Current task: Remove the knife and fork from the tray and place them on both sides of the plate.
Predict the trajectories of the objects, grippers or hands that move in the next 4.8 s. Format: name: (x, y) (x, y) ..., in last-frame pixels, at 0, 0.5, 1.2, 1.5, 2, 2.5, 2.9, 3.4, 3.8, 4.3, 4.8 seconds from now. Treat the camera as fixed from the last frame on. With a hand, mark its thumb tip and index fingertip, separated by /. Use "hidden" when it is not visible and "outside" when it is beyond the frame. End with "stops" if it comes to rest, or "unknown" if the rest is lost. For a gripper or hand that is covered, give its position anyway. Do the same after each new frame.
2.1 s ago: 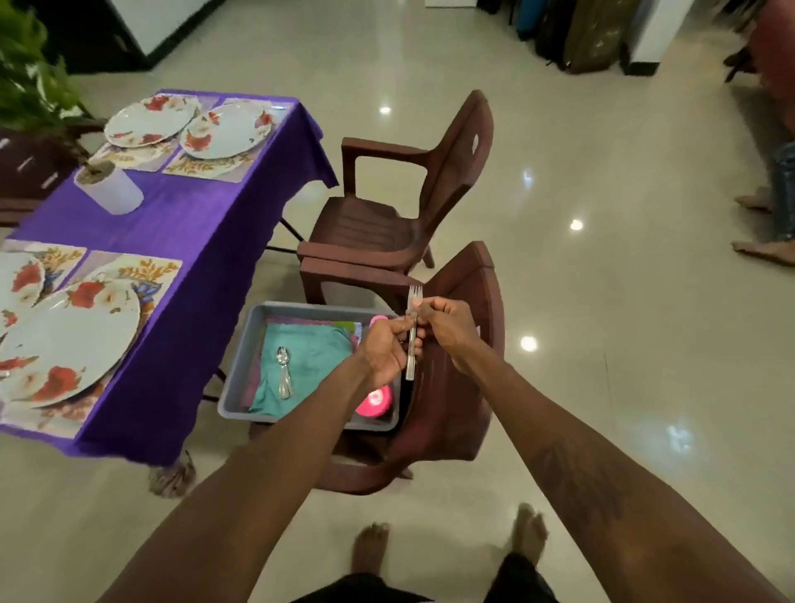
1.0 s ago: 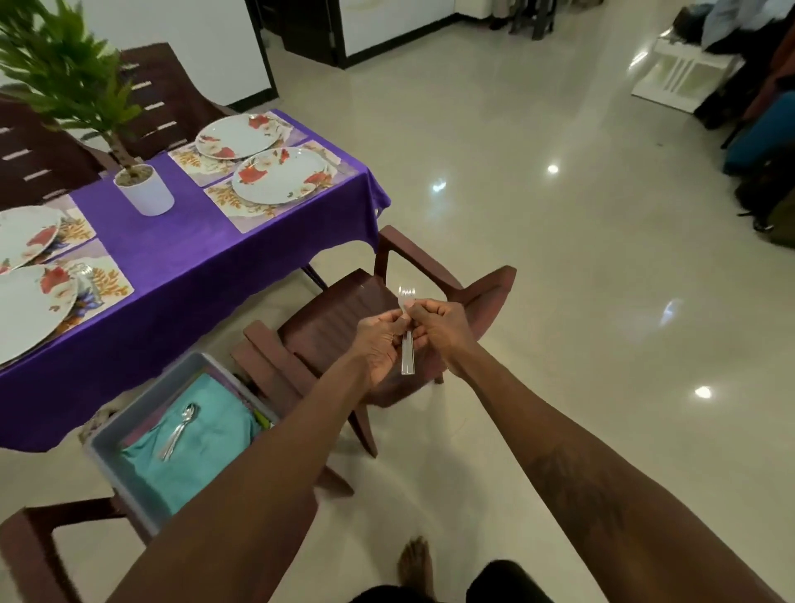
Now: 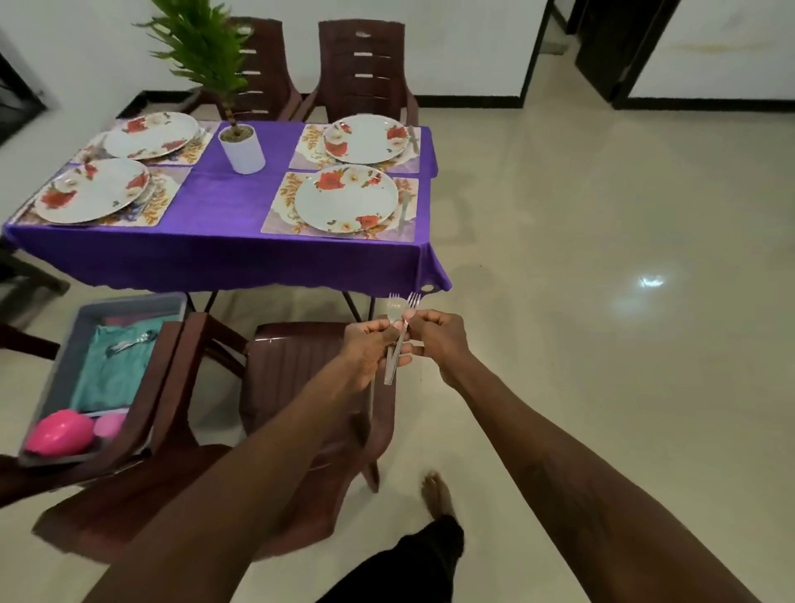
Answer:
silver fork: (393, 331) (370, 254) (290, 197) (283, 201) stops
silver fork: (401, 336) (391, 254) (345, 202) (337, 200) (329, 193) (321, 181) (308, 149) (304, 132) (309, 136) stops
left hand: (402, 327)/(404, 331) (373, 242)/(380, 247) (297, 198)/(291, 201) (288, 201)/(285, 203) (286, 199)/(284, 204) (292, 167)/(292, 176) (305, 138)/(307, 148) (302, 135)/(301, 134) (302, 143)/(302, 144) (302, 141)/(303, 140) (299, 136)/(301, 143)
right hand: (409, 314)/(405, 319) (391, 235)/(389, 240) (338, 188)/(337, 195) (331, 188)/(329, 194) (322, 182)/(321, 186) (313, 170)/(314, 174) (314, 142)/(308, 148) (312, 124)/(309, 130) (312, 129)/(310, 135) stops

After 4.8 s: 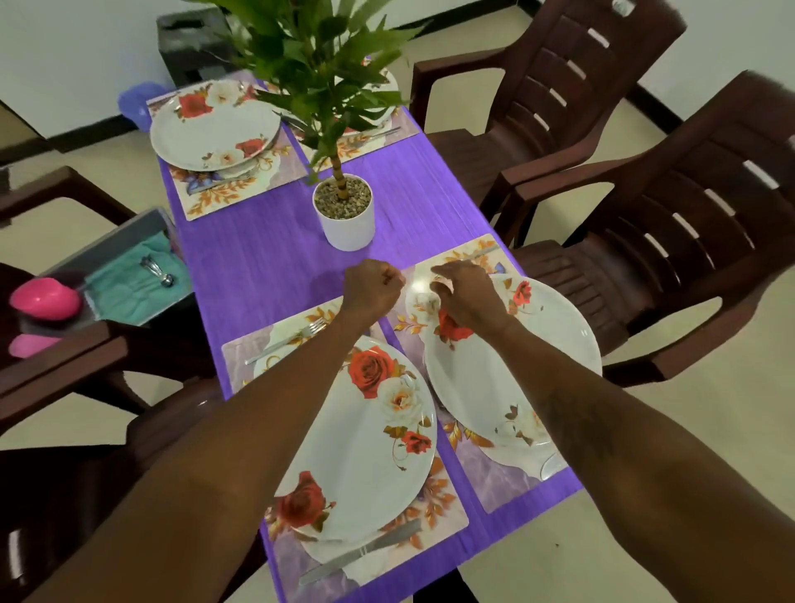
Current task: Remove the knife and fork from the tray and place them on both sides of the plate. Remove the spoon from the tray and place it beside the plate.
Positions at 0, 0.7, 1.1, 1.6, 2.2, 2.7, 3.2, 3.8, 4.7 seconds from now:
left hand: (399, 278)/(396, 288) (226, 428)/(222, 397) outside/(45, 565) outside outside outside outside outside (144, 266)/(149, 265)
right hand: (436, 286)/(437, 274) (239, 429)/(260, 391) (62, 595)/(87, 541) outside outside outside outside outside (142, 275)/(149, 276)

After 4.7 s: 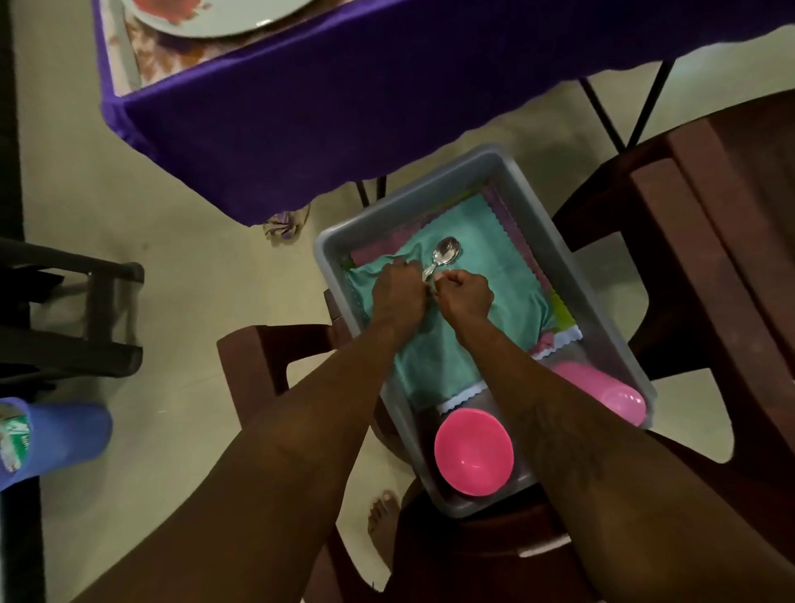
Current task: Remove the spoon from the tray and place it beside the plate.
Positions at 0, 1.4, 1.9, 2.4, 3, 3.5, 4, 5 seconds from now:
silver spoon: hidden (88, 333) outside (137, 13) outside outside outside outside
left hand: (416, 289)/(413, 286) outside/(6, 399) outside outside/(2, 26) outside outside outside outside
right hand: (441, 276)/(438, 276) (46, 334)/(70, 349) outside (127, 6)/(138, 18) outside outside outside outside

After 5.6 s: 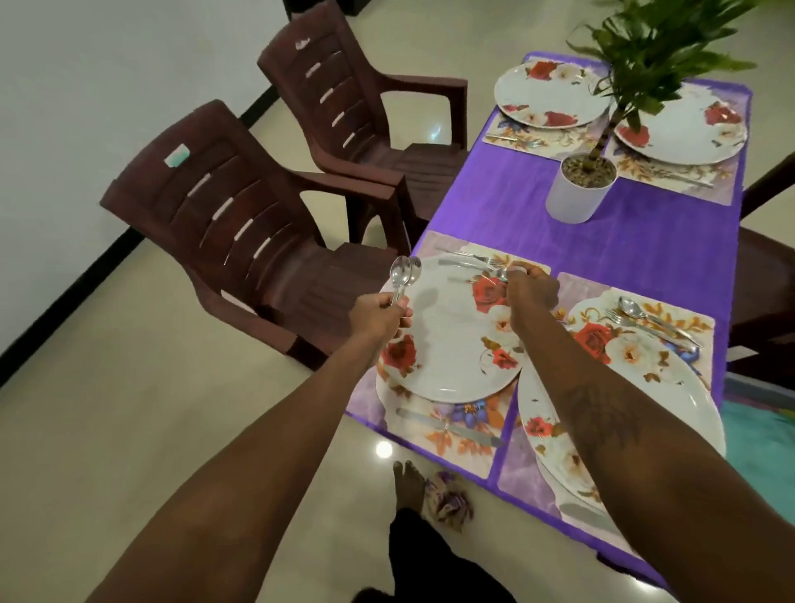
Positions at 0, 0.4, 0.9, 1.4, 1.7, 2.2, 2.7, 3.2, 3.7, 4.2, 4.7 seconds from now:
silver spoon: (397, 287) (422, 255) (422, 247) (448, 265) (473, 326) (567, 460) outside outside outside outside outside
silver spoon: (407, 285) (431, 256) (430, 246) (458, 265) (485, 328) (580, 469) outside outside outside outside outside
left hand: (404, 299)/(409, 307) (425, 268)/(428, 277) (424, 257)/(427, 264) (450, 277)/(449, 287) (475, 340)/(471, 352) (577, 488)/(583, 493) outside outside outside outside outside
right hand: (512, 271)/(511, 268) (505, 255)/(507, 253) (500, 243)/(496, 252) (511, 256)/(509, 262) (503, 322)/(502, 323) (602, 466)/(599, 464) outside outside outside outside outside

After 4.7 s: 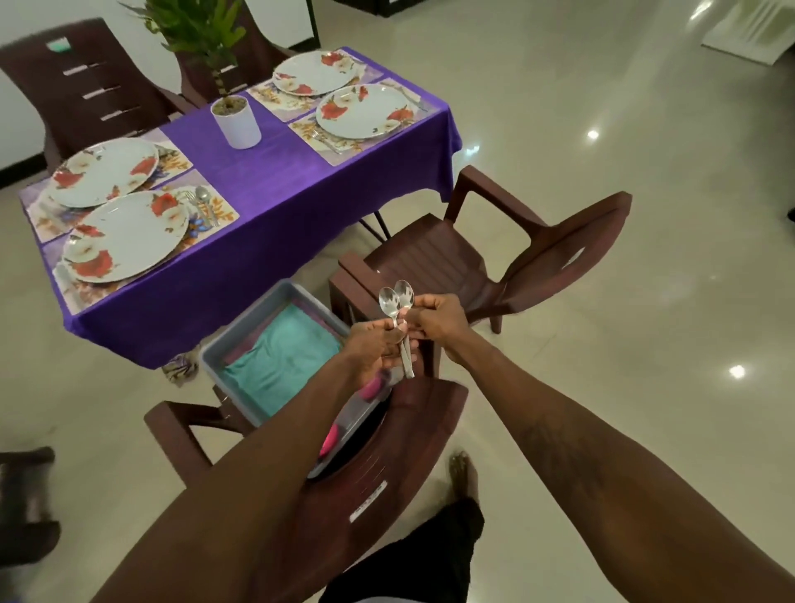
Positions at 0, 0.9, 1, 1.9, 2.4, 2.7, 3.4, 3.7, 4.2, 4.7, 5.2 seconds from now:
silver spoon: (397, 327) (492, 180) (500, 169) (411, 123) (318, 138) stops
silver spoon: (406, 324) (488, 183) (497, 171) (433, 124) (371, 131) (359, 125) (337, 95) (326, 80) (269, 94) (264, 108) (268, 85)
left hand: (407, 329)/(412, 331) (506, 176)/(507, 177) (513, 163)/(512, 167) (415, 113)/(414, 120) (319, 132)/(320, 142) (318, 132)/(319, 140) (335, 80)/(331, 82) (319, 61)/(317, 66) (277, 83)/(279, 82) (268, 89)/(279, 94) (280, 78)/(287, 88)
right hand: (404, 316)/(406, 315) (493, 166)/(493, 173) (503, 155)/(502, 163) (438, 110)/(438, 114) (373, 115)/(376, 121) (360, 109)/(361, 114) (338, 77)/(340, 84) (326, 61)/(329, 67) (274, 78)/(276, 83) (263, 89)/(261, 93) (272, 69)/(269, 73)

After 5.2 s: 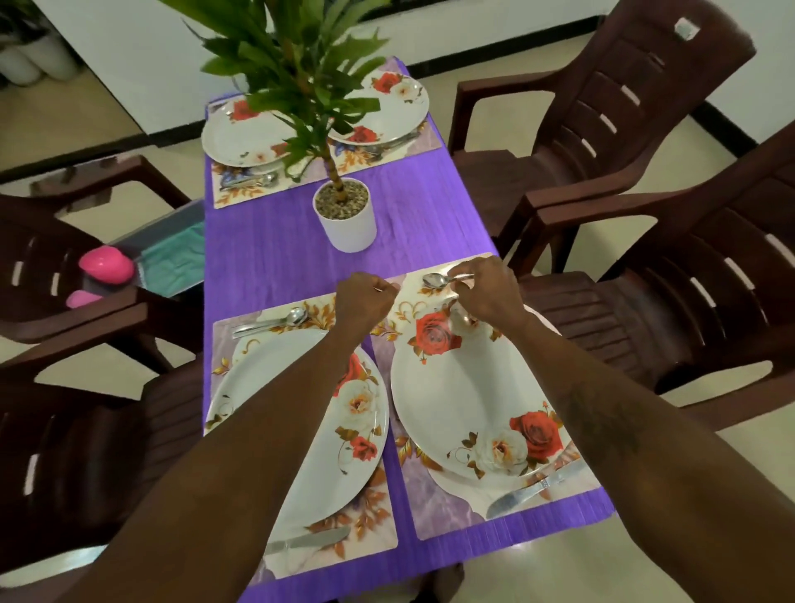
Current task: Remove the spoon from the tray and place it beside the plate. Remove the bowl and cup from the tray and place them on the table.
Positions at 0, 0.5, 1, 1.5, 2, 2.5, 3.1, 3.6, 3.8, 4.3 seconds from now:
left hand: (397, 283)/(391, 296) (276, 370)/(282, 377) outside outside outside outside outside (33, 242)/(55, 234) (76, 248)/(96, 236) (88, 252)/(106, 252)
right hand: (455, 283)/(448, 277) (309, 349)/(310, 338) outside/(12, 511) outside outside outside outside (37, 245)/(60, 251) (82, 253)/(109, 264) (93, 265)/(119, 270)

